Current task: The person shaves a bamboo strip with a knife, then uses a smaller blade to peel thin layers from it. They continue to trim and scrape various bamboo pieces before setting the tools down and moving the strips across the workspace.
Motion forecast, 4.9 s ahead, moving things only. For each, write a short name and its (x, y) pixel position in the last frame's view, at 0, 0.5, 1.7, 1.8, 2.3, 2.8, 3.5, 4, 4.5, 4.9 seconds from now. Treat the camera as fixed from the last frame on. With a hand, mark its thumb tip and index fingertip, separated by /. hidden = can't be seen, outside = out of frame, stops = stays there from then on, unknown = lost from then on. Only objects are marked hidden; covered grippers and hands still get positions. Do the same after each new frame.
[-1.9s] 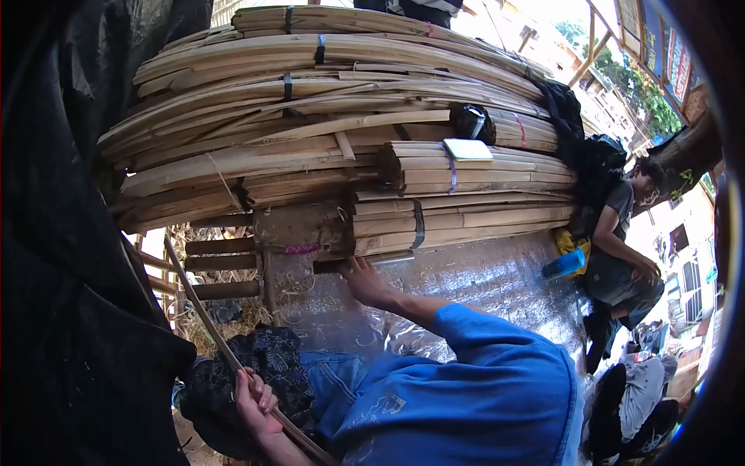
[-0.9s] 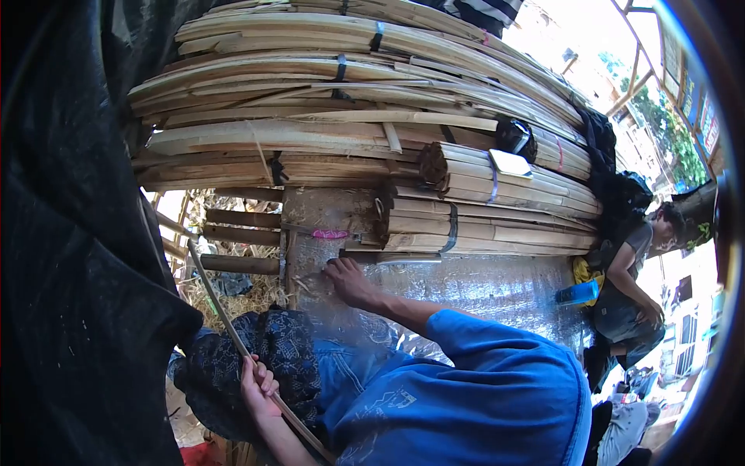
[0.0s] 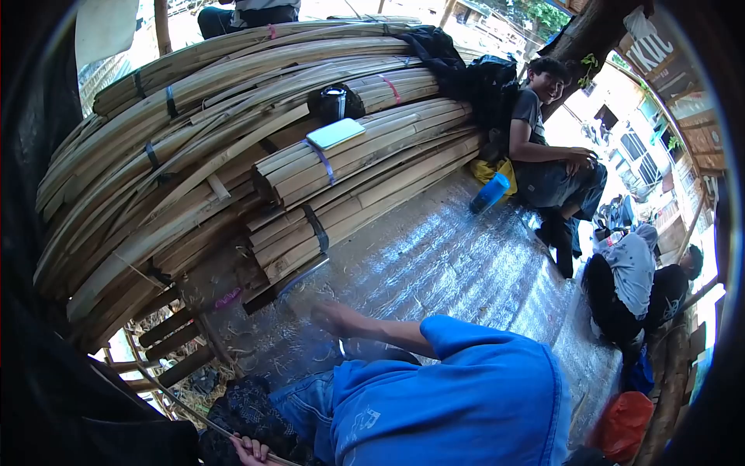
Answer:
long thin bamboo strip: (215, 428) (241, 442) (242, 439) (241, 436) (241, 435) (239, 434) (243, 432) (236, 420) stops
small knife with pink handle: (221, 302) (221, 302) (225, 411) (209, 407) (211, 403) (218, 418) (215, 408) (195, 376) (199, 389) (233, 412)
left hand: (229, 436)/(239, 433) (231, 442)/(237, 436) (243, 439)/(254, 435) (245, 437)/(257, 436) (245, 439)/(260, 435) (243, 438)/(259, 435) (245, 437)/(258, 433) (256, 431)/(267, 431) stops
right hand: (318, 322)/(311, 312) (293, 303)/(285, 296) (224, 411)/(227, 405) (205, 407)/(214, 400) (205, 405)/(217, 400) (209, 418)/(221, 413) (217, 409)/(235, 406) (197, 372)/(211, 373) (206, 392)/(211, 384) (232, 412)/(246, 404)

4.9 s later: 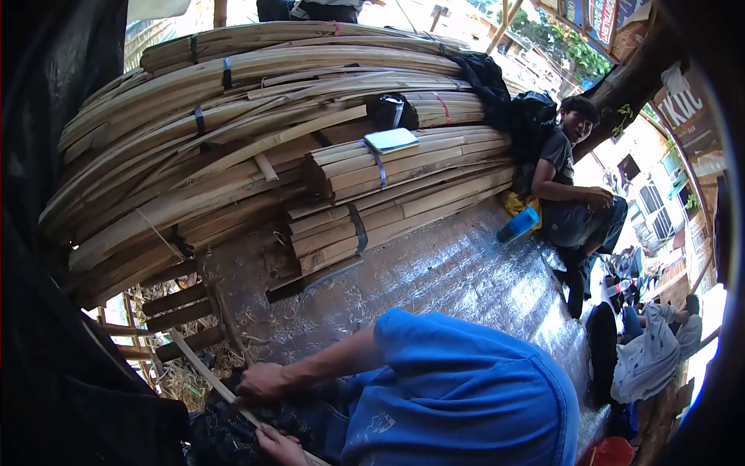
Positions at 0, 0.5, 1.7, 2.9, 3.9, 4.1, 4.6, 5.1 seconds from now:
long thin bamboo strip: (242, 410) (241, 408) (257, 424) (263, 426) (254, 428) (255, 428) (264, 443) (253, 438)
small knife with pink handle: (240, 400) hidden (170, 332) (203, 352) (180, 348) (184, 361) (234, 355) (292, 343)
left hand: (263, 423)/(268, 420) (262, 423)/(268, 421) (261, 431)/(274, 427) (266, 425)/(281, 431) (253, 431)/(274, 428) (254, 432)/(276, 428) (250, 437)/(272, 437) (249, 439)/(268, 441)
right hand: (240, 400)/(255, 394) (238, 399)/(250, 393) (162, 333)/(178, 332) (194, 352)/(214, 352) (181, 354)/(184, 350) (186, 376)/(192, 365) (208, 388)/(211, 387) (299, 347)/(301, 344)

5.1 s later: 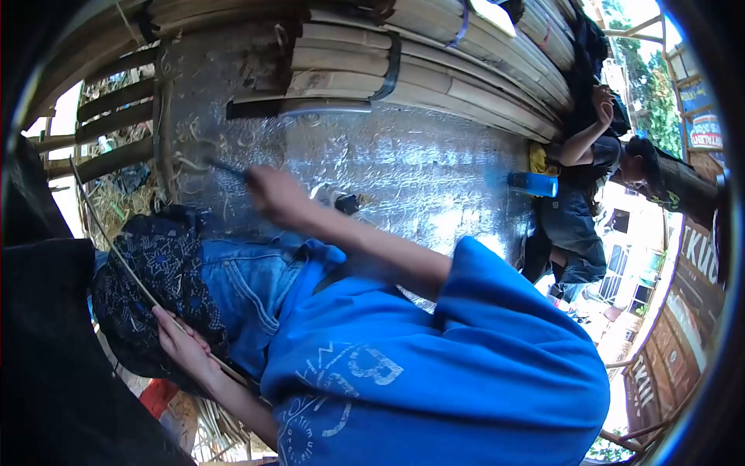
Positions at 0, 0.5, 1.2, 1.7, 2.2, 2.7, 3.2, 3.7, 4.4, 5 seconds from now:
long thin bamboo strip: (157, 306) (157, 314) (152, 313) (146, 312) (144, 308) (146, 307) (148, 309) (132, 323) (130, 351) (128, 346)
small knife with pink handle: (242, 176) (316, 133) stops
small dark object: (347, 204) (334, 212) (312, 228) hidden hidden hidden hidden hidden hidden hidden
left hand: (152, 309)/(174, 311) (149, 313)/(173, 315) (151, 319)/(176, 323) (148, 322)/(172, 323) (146, 316)/(170, 318) (147, 314)/(171, 314) (147, 315)/(170, 316) (130, 327)/(150, 326) (127, 352)/(144, 348) (126, 349)/(143, 344)
right hand: (250, 186)/(254, 182) (331, 217)/(321, 185) (316, 234)/(313, 225) (277, 293)/(254, 277) (275, 257)/(261, 250) (257, 313)/(226, 298) (267, 314)/(259, 304) (214, 277)/(197, 259) (252, 223)/(260, 212) (234, 268)/(234, 259)

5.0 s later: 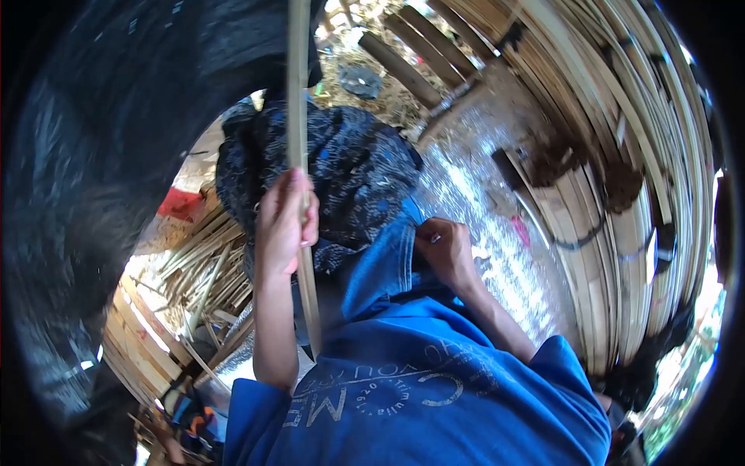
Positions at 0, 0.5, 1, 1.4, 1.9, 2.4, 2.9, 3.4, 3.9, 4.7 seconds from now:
long thin bamboo strip: (298, 169) (340, 263) (309, 244) (298, 270) (295, 308) (389, 281) (483, 213) (272, 323) (340, 371) (391, 413)
left hand: (296, 169)/(311, 186) (342, 265)/(335, 255) (351, 412)/(341, 421) (386, 392)/(370, 401) unknown
right hand: (413, 236)/(417, 231) (311, 188)/(313, 200) (399, 117)/(378, 99) (391, 225)/(368, 198) (460, 285)/(451, 260) (500, 213)/(468, 202) (503, 281)/(503, 266) (470, 250)/(466, 231) (491, 261)/(487, 239) (556, 288)/(544, 270)

